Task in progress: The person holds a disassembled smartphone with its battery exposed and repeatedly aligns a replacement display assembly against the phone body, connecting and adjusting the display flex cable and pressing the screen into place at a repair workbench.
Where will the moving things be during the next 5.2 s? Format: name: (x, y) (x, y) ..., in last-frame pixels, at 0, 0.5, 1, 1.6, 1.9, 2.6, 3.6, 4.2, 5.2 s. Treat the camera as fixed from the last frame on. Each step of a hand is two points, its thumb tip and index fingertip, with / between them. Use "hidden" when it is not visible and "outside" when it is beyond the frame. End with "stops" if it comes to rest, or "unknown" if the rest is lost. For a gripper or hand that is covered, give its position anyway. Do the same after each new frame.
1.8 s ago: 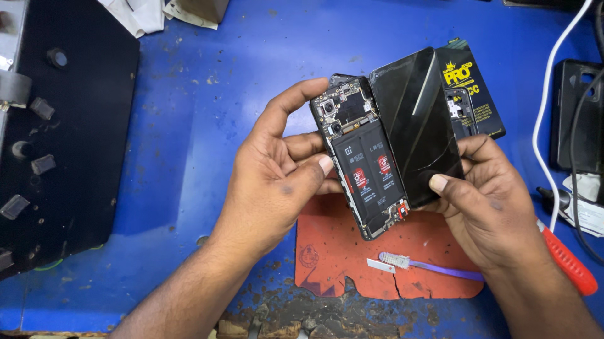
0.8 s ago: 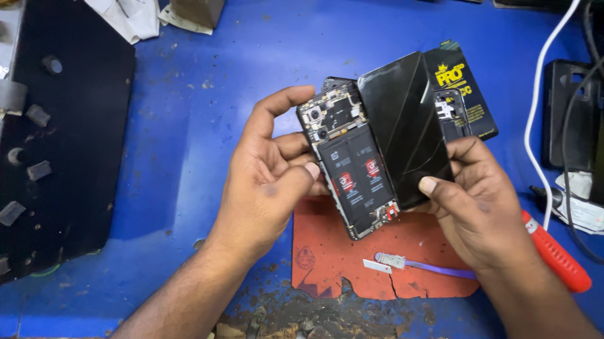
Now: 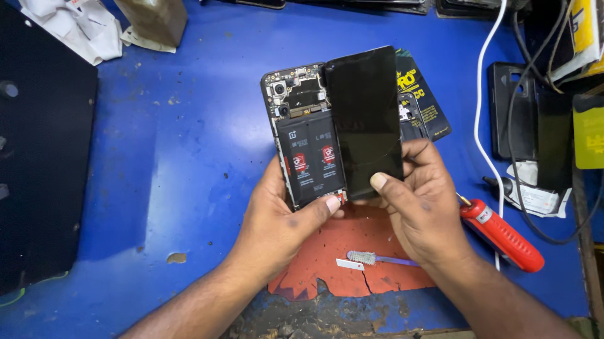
opened smartphone body with exposed battery: (304, 137) (294, 133) (292, 132) (286, 128) (292, 129) (310, 139) (312, 140) (304, 138) (291, 162)
black phone display panel: (364, 123) (368, 125) (389, 162) (422, 218) (435, 216) (430, 183) (411, 156) (375, 135) (368, 163)
left hand: (332, 198)/(320, 157) (319, 191)/(303, 144) (318, 189)/(301, 144) (315, 189)/(296, 145) (322, 194)/(300, 148) (333, 205)/(310, 157) (334, 206)/(306, 153) (327, 203)/(300, 149) (300, 196)/(276, 134)
right hand: (379, 175)/(390, 154) (369, 183)/(379, 161) (376, 194)/(385, 173) (382, 199)/(389, 187) (382, 193)/(388, 184) (381, 190)/(387, 183) (375, 196)/(386, 175) (349, 220)/(359, 147) (356, 200)/(353, 176)

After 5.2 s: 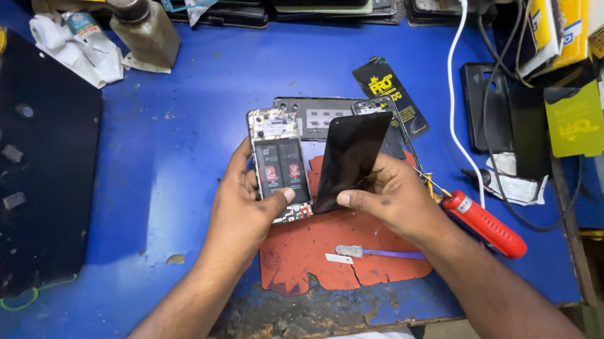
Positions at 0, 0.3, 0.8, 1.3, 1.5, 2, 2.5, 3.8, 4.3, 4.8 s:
opened smartphone body with exposed battery: (279, 165) (278, 184) (278, 178) (278, 178) (278, 178) (278, 178) (278, 178) (280, 186) (271, 173) (302, 231)
black phone display panel: (350, 161) (348, 184) (376, 258) (373, 276) (369, 272) (370, 275) (365, 186) (370, 215) (400, 152) (375, 100)
left hand: (288, 194)/(264, 139) (286, 212)/(245, 145) (283, 213)/(284, 196) (311, 217)/(317, 211) (318, 212)/(320, 204) (316, 222)/(334, 212) (305, 218)/(331, 198) (293, 257)/(296, 205) (275, 208)/(276, 184) (299, 193)/(313, 176)
right hand: (342, 196)/(338, 174) (343, 212)/(342, 198) (365, 249)/(356, 233) (365, 256)/(358, 246) (359, 257)/(356, 245) (371, 245)/(357, 244) (361, 213)/(357, 191) (365, 224)/(373, 213) (380, 189)/(400, 162) (396, 116)/(395, 73)

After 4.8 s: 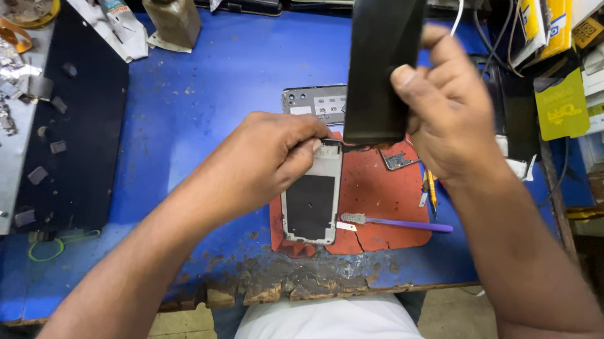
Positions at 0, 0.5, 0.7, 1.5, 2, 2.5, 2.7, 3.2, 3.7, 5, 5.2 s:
opened smartphone body with exposed battery: (311, 191) (300, 193) (298, 193) (299, 197) (299, 199) stops
black phone display panel: (382, 64) (352, 80) (354, 76) (350, 79) (347, 81) (346, 84) (349, 83) (349, 83) (350, 81) (350, 86) (353, 81)
left hand: (313, 146)/(325, 134) (308, 141)/(316, 135) (316, 147)/(313, 136) (335, 145)/(316, 144) (332, 149)/(321, 144) (331, 151)/(326, 140) (330, 151)/(325, 139) (328, 149)/(328, 137) (327, 149)/(327, 139) (330, 151)/(330, 141) (329, 151)/(322, 142)
right hand: (400, 75)/(400, 41) (362, 89)/(366, 57) (363, 91)/(371, 58) (359, 95)/(371, 58) (355, 130)/(374, 62) (355, 126)/(369, 67) (356, 125)/(371, 68) (355, 126)/(369, 71) (354, 125)/(363, 75) (357, 123)/(359, 88) (358, 121)/(361, 86)

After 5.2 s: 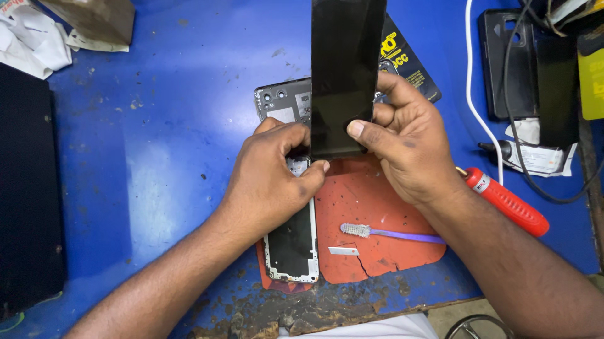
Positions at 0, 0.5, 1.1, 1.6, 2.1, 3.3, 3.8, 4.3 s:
black phone display panel: (345, 73) (346, 73) (344, 75) (344, 80) (340, 87) (345, 88) (342, 87) (347, 88)
left hand: (320, 167)/(311, 155) (318, 165)/(304, 159) (319, 165)/(310, 157) (323, 167)/(314, 151) (298, 178)/(308, 151) (292, 172)/(302, 155) (298, 172)/(305, 149) (298, 168)/(307, 148)
right hand: (355, 127)/(355, 78) (355, 126)/(357, 76) (355, 128)/(358, 77) (354, 127)/(352, 89) (352, 127)/(349, 91) (355, 139)/(352, 99) (342, 156)/(347, 90) (343, 159)/(354, 84)

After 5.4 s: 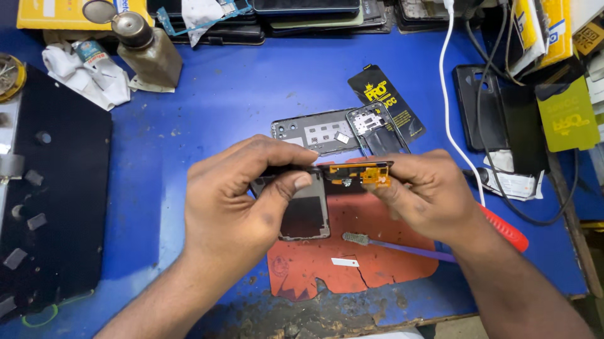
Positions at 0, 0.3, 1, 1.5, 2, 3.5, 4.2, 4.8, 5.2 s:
opened smartphone body with exposed battery: (298, 205) (296, 207) (303, 204) (302, 204) (301, 206) (296, 210) (301, 225) (305, 225) (306, 214)
black phone display panel: (353, 186) (351, 190) (354, 190) (356, 192) (356, 197) (341, 204) (358, 216) (365, 220) (378, 205)
left hand: (303, 172)/(308, 157) (302, 173)/(311, 158) (306, 180)/(321, 167) (320, 188)/(325, 169) (319, 205)/(321, 185) (322, 254)/(323, 231) (320, 222)/(316, 205) (325, 222)/(324, 206) (333, 274)/(332, 269)
right hand: (369, 184)/(357, 170) (363, 189)/(358, 178) (359, 175)/(347, 173) (360, 181)/(351, 175) (358, 193)/(353, 185) (355, 222)/(361, 213) (348, 225)/(350, 203) (351, 221)/(356, 206) (375, 284)/(373, 271)

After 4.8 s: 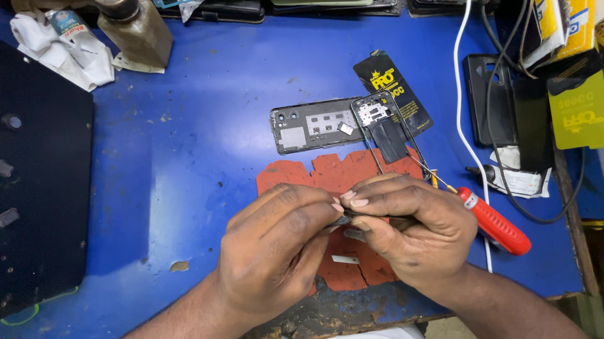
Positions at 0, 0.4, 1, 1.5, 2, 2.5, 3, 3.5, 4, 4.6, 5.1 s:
opened smartphone body with exposed battery: (311, 226) (312, 214) (306, 214) (292, 196) (292, 196) (301, 194) (302, 193) (304, 195) (305, 200) (293, 189) (267, 178)
black phone display panel: (373, 220) (389, 206) (354, 204) (347, 190) (341, 186) (366, 161) (369, 168) (372, 171) (359, 175) (370, 151) (345, 173)
left hand: (332, 223)/(333, 207) (341, 280)/(341, 276) (342, 259)/(333, 248) (332, 232)/(322, 224) (325, 222)/(316, 216) (319, 221)/(321, 217) (322, 224)/(321, 221) (331, 231)/(324, 233) (326, 227)/(320, 224) (331, 239)/(321, 223) (310, 252)/(313, 229)
right hand: (358, 220)/(364, 205) (383, 289)/(384, 276) (358, 256)/(373, 234) (365, 217)/(371, 196) (375, 211)/(374, 194) (375, 210)/(385, 195) (379, 214)/(387, 203) (376, 222)/(385, 209) (374, 207)/(382, 197) (382, 206)/(388, 195) (380, 199)/(379, 194)

